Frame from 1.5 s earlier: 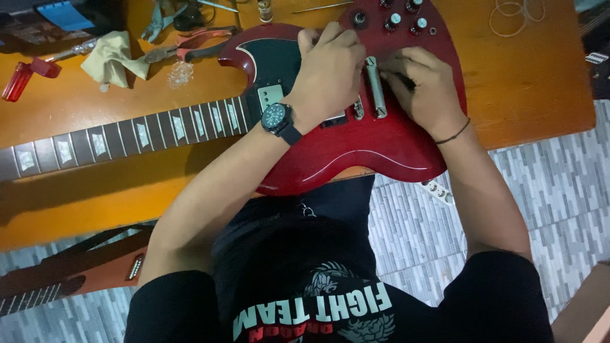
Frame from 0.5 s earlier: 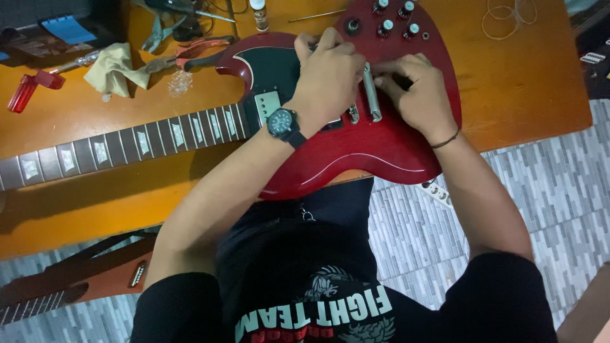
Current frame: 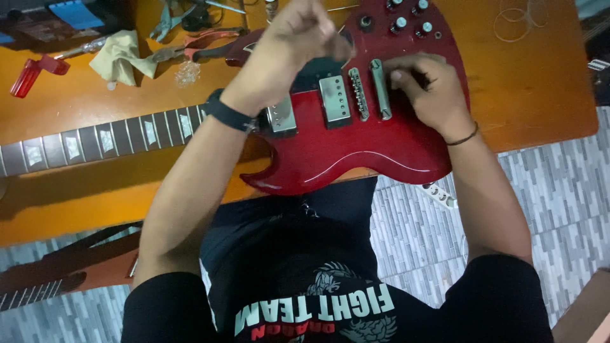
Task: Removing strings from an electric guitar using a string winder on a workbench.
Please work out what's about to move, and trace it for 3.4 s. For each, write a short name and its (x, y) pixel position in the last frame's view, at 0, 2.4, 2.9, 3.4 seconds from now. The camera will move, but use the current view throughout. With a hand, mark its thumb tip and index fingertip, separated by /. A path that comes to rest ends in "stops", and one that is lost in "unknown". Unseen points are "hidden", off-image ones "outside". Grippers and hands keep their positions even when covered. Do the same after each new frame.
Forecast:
thin metal guitar string: (358, 57) (241, 81) (180, 109) (161, 112)
right hand: (393, 73)/(386, 66) (369, 76)/(368, 74) (373, 78)/(363, 78) (370, 79)/(357, 76)

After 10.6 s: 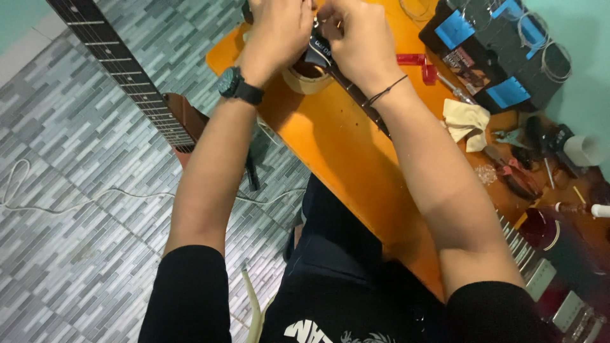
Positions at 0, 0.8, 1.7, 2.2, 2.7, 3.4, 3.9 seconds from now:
thin metal guitar string: (348, 80) (355, 77) (400, 107) (406, 116) (408, 125) (406, 128) (409, 121)
left hand: outside/(305, 1) outside (307, 9)/(307, 18) (309, 7)/(310, 15) (303, 8)/(306, 15) (300, 6)/(304, 13) (307, 2)/(307, 8)
right hand: (336, 25)/(323, 22) (312, 11)/(318, 19) (332, 27)/(338, 30) (368, 51)/(368, 58) (362, 56)/(356, 57) (365, 59)/(356, 56) (334, 27)/(334, 17)

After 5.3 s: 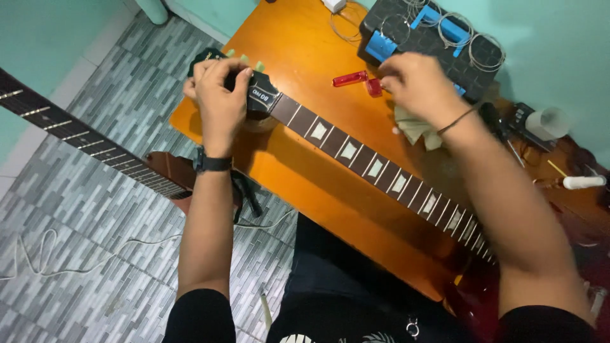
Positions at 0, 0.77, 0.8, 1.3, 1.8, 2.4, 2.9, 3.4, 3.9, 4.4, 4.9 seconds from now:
red string winder: (358, 79) (309, 33) (304, 34) (285, 42) (284, 38) (268, 38) (262, 35) (265, 35) (265, 38) (262, 40) (259, 49)
thin metal guitar string: (386, 160) (368, 146) (366, 145) (360, 142) (359, 141) (357, 140) (352, 138) stops
left hand: (248, 70)/(250, 71) (240, 65)/(241, 68) (240, 65)/(241, 67) (239, 64)/(241, 68) (239, 65)/(241, 67) (237, 65)/(241, 68) (235, 63)/(240, 64) stops
right hand: (382, 79)/(380, 71) (307, 29)/(310, 27) (302, 31)/(304, 28) (285, 39)/(290, 38) (279, 33)/(292, 25) (259, 22)/(272, 34) (250, 17)/(266, 31) (253, 20)/(270, 26) (253, 19)/(272, 30) (250, 24)/(264, 30) (250, 34)/(261, 32)

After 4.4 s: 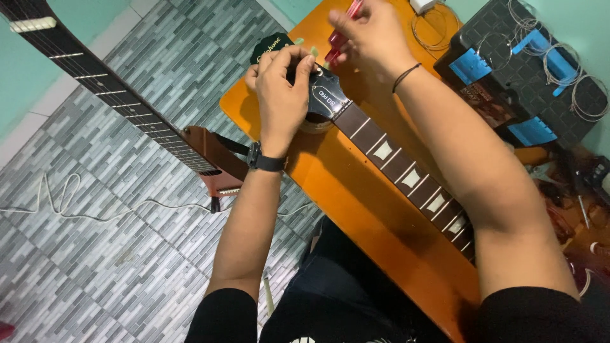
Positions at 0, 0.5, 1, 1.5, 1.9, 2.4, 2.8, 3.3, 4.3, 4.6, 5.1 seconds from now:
red string winder: (340, 35) (332, 43) (344, 71) (335, 60) (338, 51) (329, 50) (333, 63) (341, 70) (328, 47) (348, 68) (346, 57)
left hand: (310, 58)/(313, 60) (311, 58)/(313, 59) (310, 58)/(312, 59) (312, 58)/(314, 59) (313, 57)/(313, 58) (315, 57)/(316, 59) (311, 61)/(319, 55) (317, 73)/(322, 55) (308, 78)/(319, 53) (318, 74)/(316, 55) (315, 69)/(319, 55)
right hand: (330, 14)/(342, 22) (325, 23)/(337, 23) (348, 58)/(358, 74) (337, 53)/(334, 51) (341, 35)/(339, 44) (329, 29)/(327, 33) (335, 56)/(333, 56) (352, 75)/(350, 72) (327, 38)/(324, 36) (356, 77)/(351, 69) (353, 56)/(347, 54)

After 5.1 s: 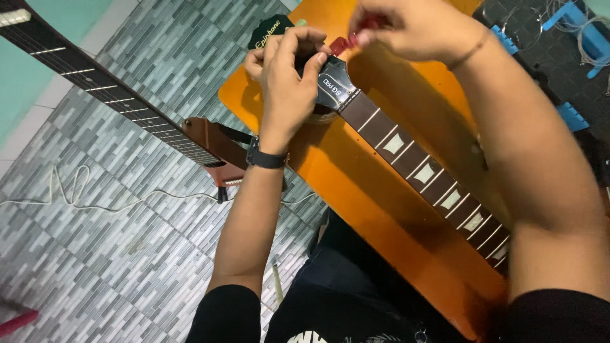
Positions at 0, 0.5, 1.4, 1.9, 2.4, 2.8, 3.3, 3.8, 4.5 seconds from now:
red string winder: (353, 39) (336, 27) (345, 54) (354, 39) (341, 36) (342, 30) (336, 40) (346, 54) (344, 50)
left hand: (318, 55)/(322, 38) (309, 57)/(322, 38) (328, 63)/(329, 43) (316, 61)/(344, 42) (320, 54)/(332, 50) (322, 53)/(317, 56) (308, 57)/(307, 60) (306, 51)/(306, 51) (307, 49)/(306, 54)
right hand: (360, 38)/(353, 36) (336, 18)/(331, 21) (349, 68)/(356, 61) (363, 39)/(351, 34) (351, 41)/(333, 36) (347, 26)/(338, 19) (343, 29)/(334, 30) (362, 60)/(358, 53) (359, 51)/(347, 47)

